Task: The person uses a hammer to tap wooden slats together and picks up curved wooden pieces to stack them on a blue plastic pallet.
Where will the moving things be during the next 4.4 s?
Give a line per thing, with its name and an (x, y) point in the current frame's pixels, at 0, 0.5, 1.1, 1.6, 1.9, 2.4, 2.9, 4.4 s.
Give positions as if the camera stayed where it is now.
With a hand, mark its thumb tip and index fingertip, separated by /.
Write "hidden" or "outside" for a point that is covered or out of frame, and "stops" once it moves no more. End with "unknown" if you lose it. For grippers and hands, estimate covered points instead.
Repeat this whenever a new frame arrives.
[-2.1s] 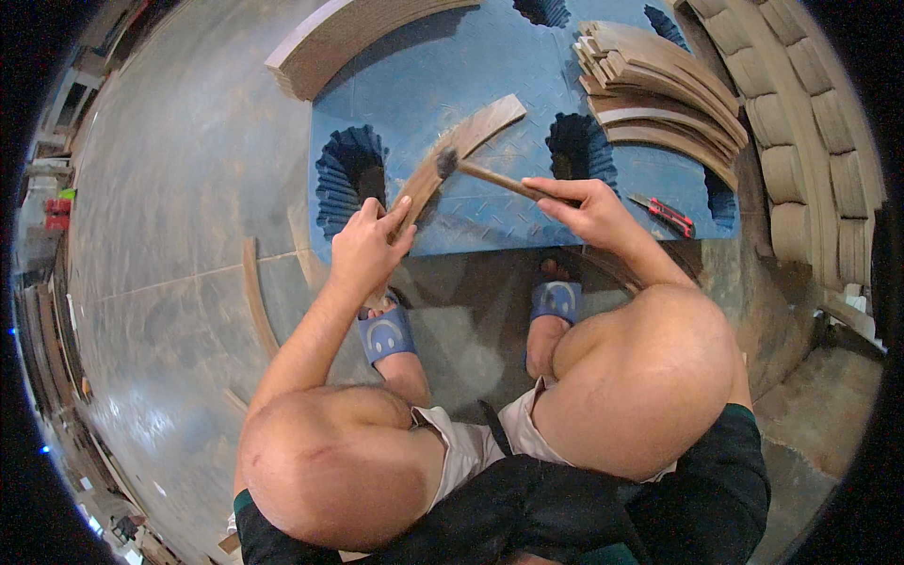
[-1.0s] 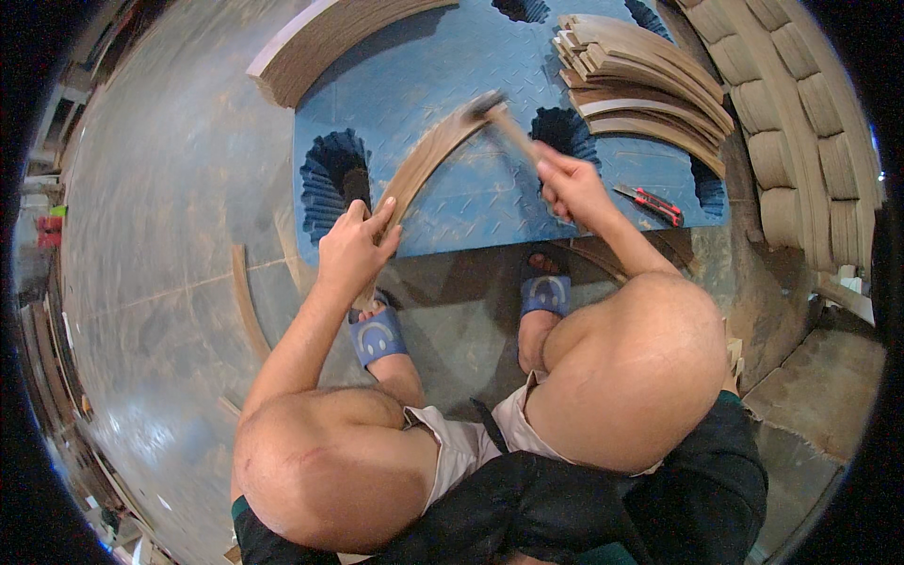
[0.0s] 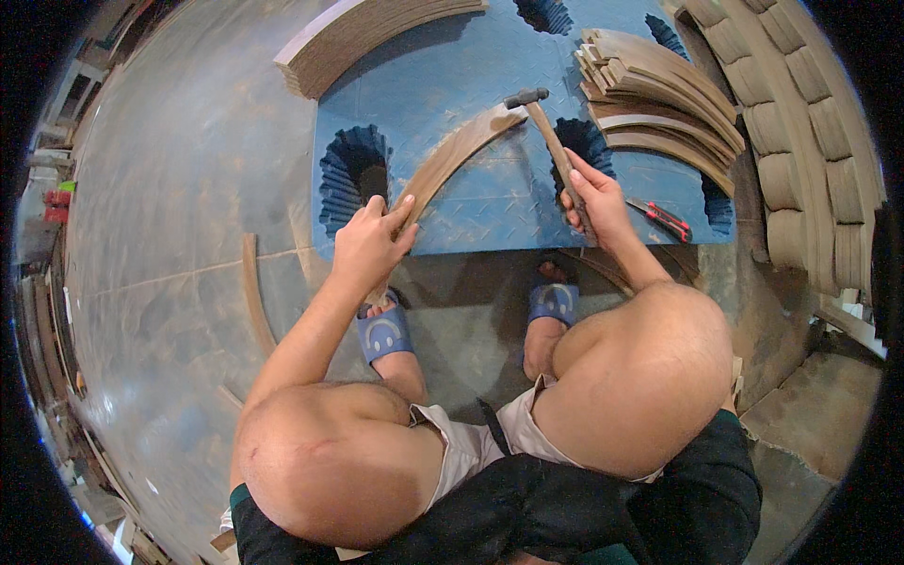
wooden-handled hammer: (557, 153) (506, 177) (498, 203) (492, 187) (475, 214) (563, 151) (537, 163) (550, 213)
curved wooden slat: (428, 175) (422, 180) (416, 181) (417, 180) (426, 169) (422, 179) (429, 178) (407, 193)
left hand: (411, 230)/(410, 199) (406, 233)/(404, 203) (402, 233)/(400, 203) (403, 233)/(401, 202) (405, 235)/(404, 203) (407, 232)/(404, 202) (413, 230)/(410, 200) (387, 249)/(372, 218)
right hand: (567, 175)/(560, 154) (539, 210)/(529, 181) (529, 223)/(512, 204) (521, 217)/(509, 193) (517, 239)/(493, 219) (576, 173)/(569, 152) (553, 195)/(545, 176) (568, 242)/(561, 225)

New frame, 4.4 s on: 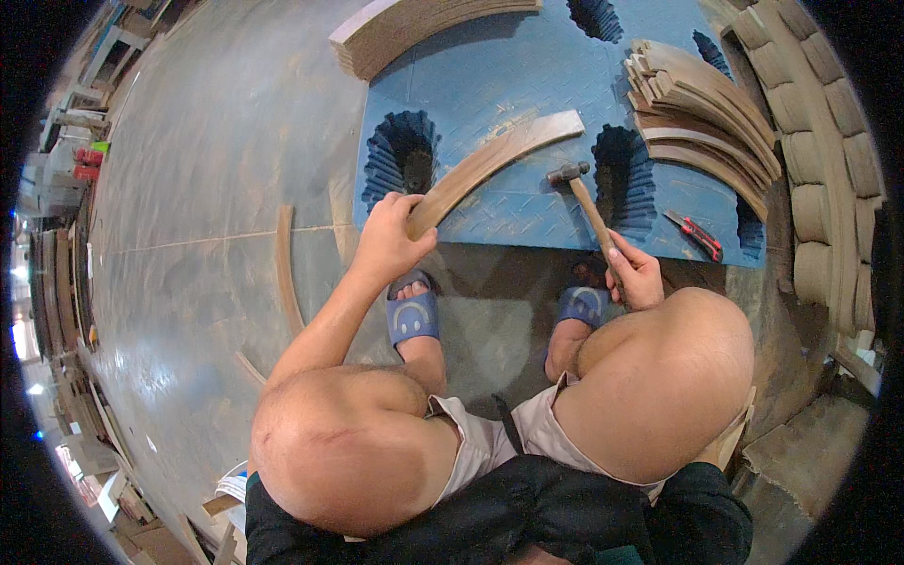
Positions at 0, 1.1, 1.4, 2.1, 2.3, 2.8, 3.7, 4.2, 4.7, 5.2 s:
wooden-handled hammer: (595, 219) (633, 58) (377, 93) (366, 234) (356, 225) (361, 232) (354, 227) stops
curved wooden slat: (459, 179) (325, 269) (334, 274) (343, 278) stops
left hand: (432, 232)/(421, 199) (345, 315)/(319, 308) (344, 312)/(319, 304) (362, 326)/(339, 312) stops
right hand: (610, 250)/(604, 232) (674, 108)/(665, 71) (456, 140)/(434, 115) (387, 249)/(384, 232) (384, 245)/(378, 222) (394, 242)/(376, 229) (388, 241)/(363, 223) (389, 241)/(363, 223) (390, 243)/(364, 227) (385, 239)/(357, 222)

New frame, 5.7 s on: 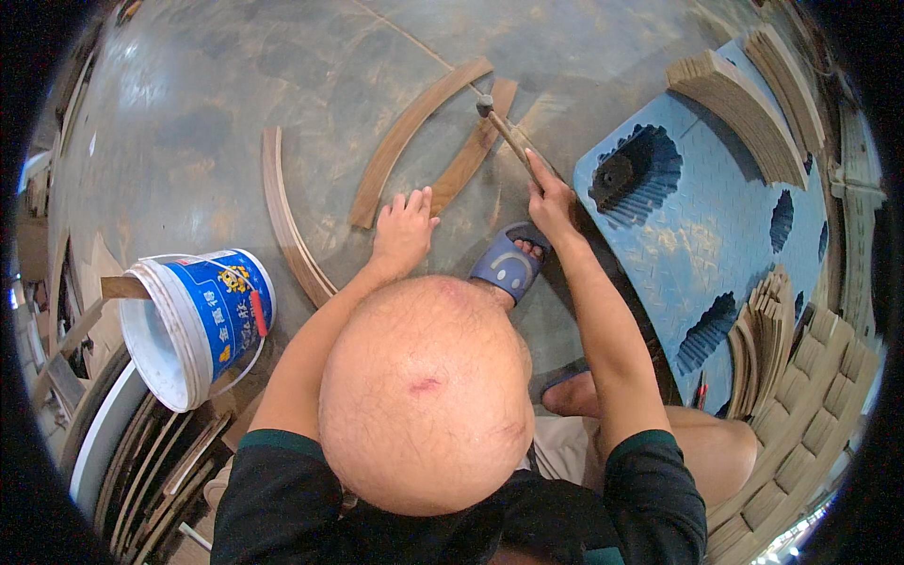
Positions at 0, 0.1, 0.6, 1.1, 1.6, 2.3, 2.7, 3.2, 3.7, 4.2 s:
wooden-handled hammer: (513, 143) (516, 143) (515, 143) (519, 144) (515, 152) (512, 149) (521, 144) (517, 159) (502, 163) (485, 166)
curved wooden slat: (460, 169) (460, 170) (462, 168) (463, 167) (462, 168) (463, 167) (464, 164) (491, 144) (491, 118) (491, 122)
left hand: (435, 223)/(427, 190) (435, 223)/(427, 189) (436, 223)/(428, 190) (435, 222)/(428, 188) (435, 223)/(428, 190) (436, 222)/(429, 188) (437, 221)/(429, 187) (453, 189)/(440, 157) (442, 174)/(434, 154) (438, 178)/(438, 164)
right hand: (532, 185)/(529, 151) (532, 186)/(530, 152) (533, 184)/(531, 151) (526, 182)/(535, 155) (522, 189)/(526, 158) (525, 180)/(525, 150) (528, 175)/(533, 146) (532, 194)/(541, 178) (523, 203)/(523, 169) (515, 200)/(497, 169)

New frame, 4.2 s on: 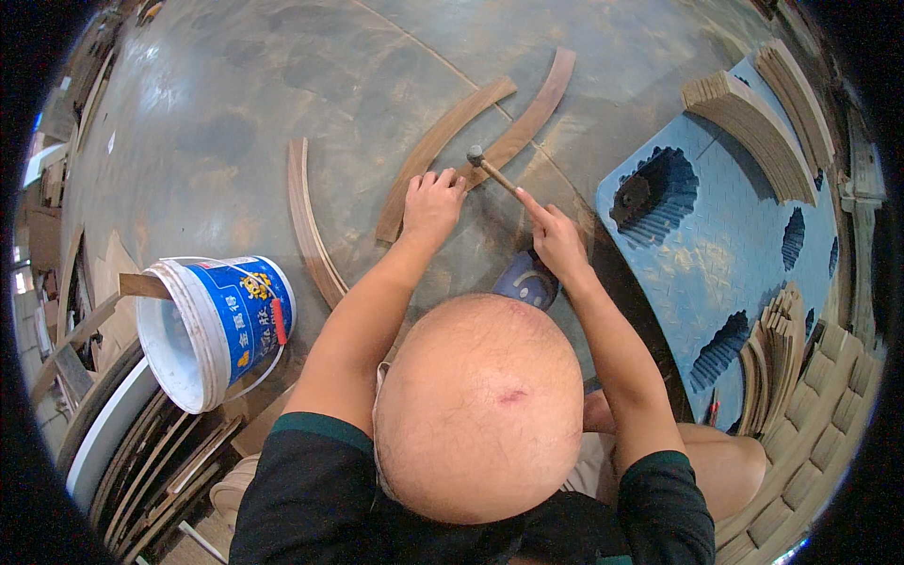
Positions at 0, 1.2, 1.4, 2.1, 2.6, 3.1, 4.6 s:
right hand: (535, 219)/(519, 188) (537, 215)/(520, 187) (535, 215)/(519, 187) (533, 217)/(518, 188) (522, 211)/(525, 192) (516, 211)/(519, 227) (525, 203)/(521, 179)

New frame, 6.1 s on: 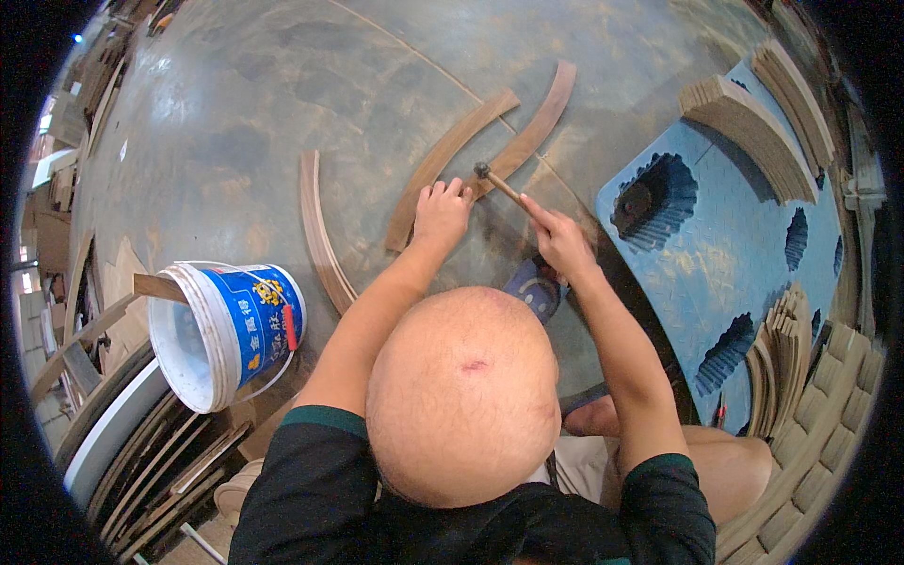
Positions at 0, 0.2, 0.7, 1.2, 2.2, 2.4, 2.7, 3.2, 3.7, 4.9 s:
wooden-handled hammer: (513, 195) (512, 194) (512, 193) (512, 196) (513, 195) (511, 191) (519, 192) (511, 190) (531, 184) (545, 174)
left hand: (468, 205)/(465, 195) (468, 204)/(464, 194) (467, 203)/(464, 194) (468, 204)/(465, 193) (468, 205)/(466, 194) (467, 204)/(464, 193) (467, 205)/(465, 194) (465, 206)/(466, 192) (468, 202)/(473, 174) (493, 171)/(496, 151)
right hand: (535, 222)/(522, 194) (534, 223)/(523, 194) (536, 222)/(524, 194) (532, 223)/(524, 194) (532, 223)/(525, 195) (533, 220)/(525, 193) (537, 219)/(530, 194) (532, 216)/(525, 190) (541, 211)/(541, 186) (550, 205)/(555, 180)

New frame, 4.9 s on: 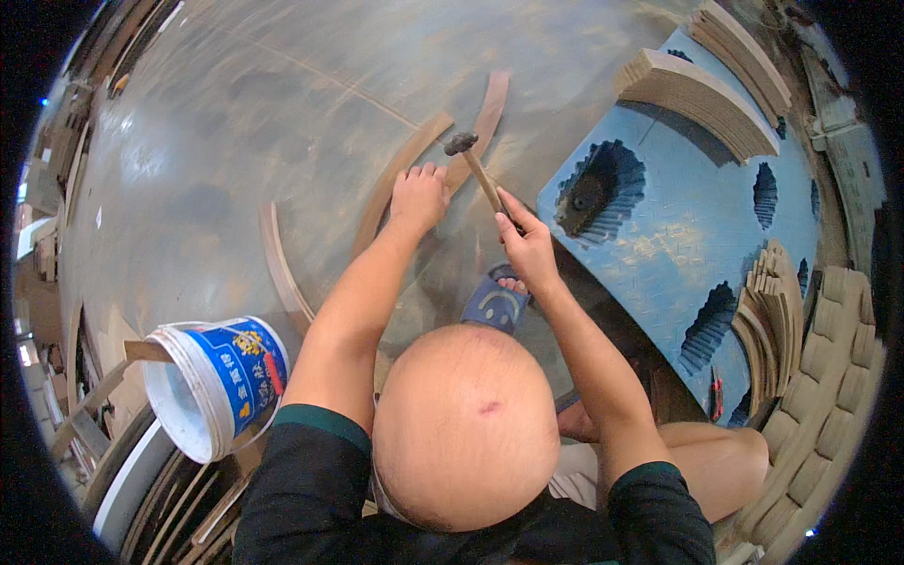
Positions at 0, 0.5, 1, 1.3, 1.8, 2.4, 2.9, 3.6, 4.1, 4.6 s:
wooden-handled hammer: (489, 188) (585, 144) (680, 143) (685, 297) (623, 338) (642, 330) (640, 328) (662, 323) (655, 330) (655, 329)
curved wooden slat: (459, 167) (462, 163) (474, 143) (571, 101) (693, 164) (695, 136) (695, 131) (695, 129) (695, 133) (688, 127)
left hand: (442, 192)/(442, 172) (465, 152)/(480, 149) (455, 119)/(477, 107) (509, 81)/(524, 54) (665, 160)/(660, 138) (672, 162)/(674, 134) (673, 158)/(674, 129) (668, 201)/(666, 174) (663, 162)/(665, 133) (642, 115)/(644, 107)
right hand: (498, 218)/(500, 191) (583, 182)/(592, 153) (696, 201)/(697, 159) (697, 331)/(694, 301) (636, 367)/(638, 339) (650, 362)/(657, 334) (648, 360)/(655, 334) (662, 354)/(675, 335) (657, 359)/(669, 340) (658, 359)/(669, 340)

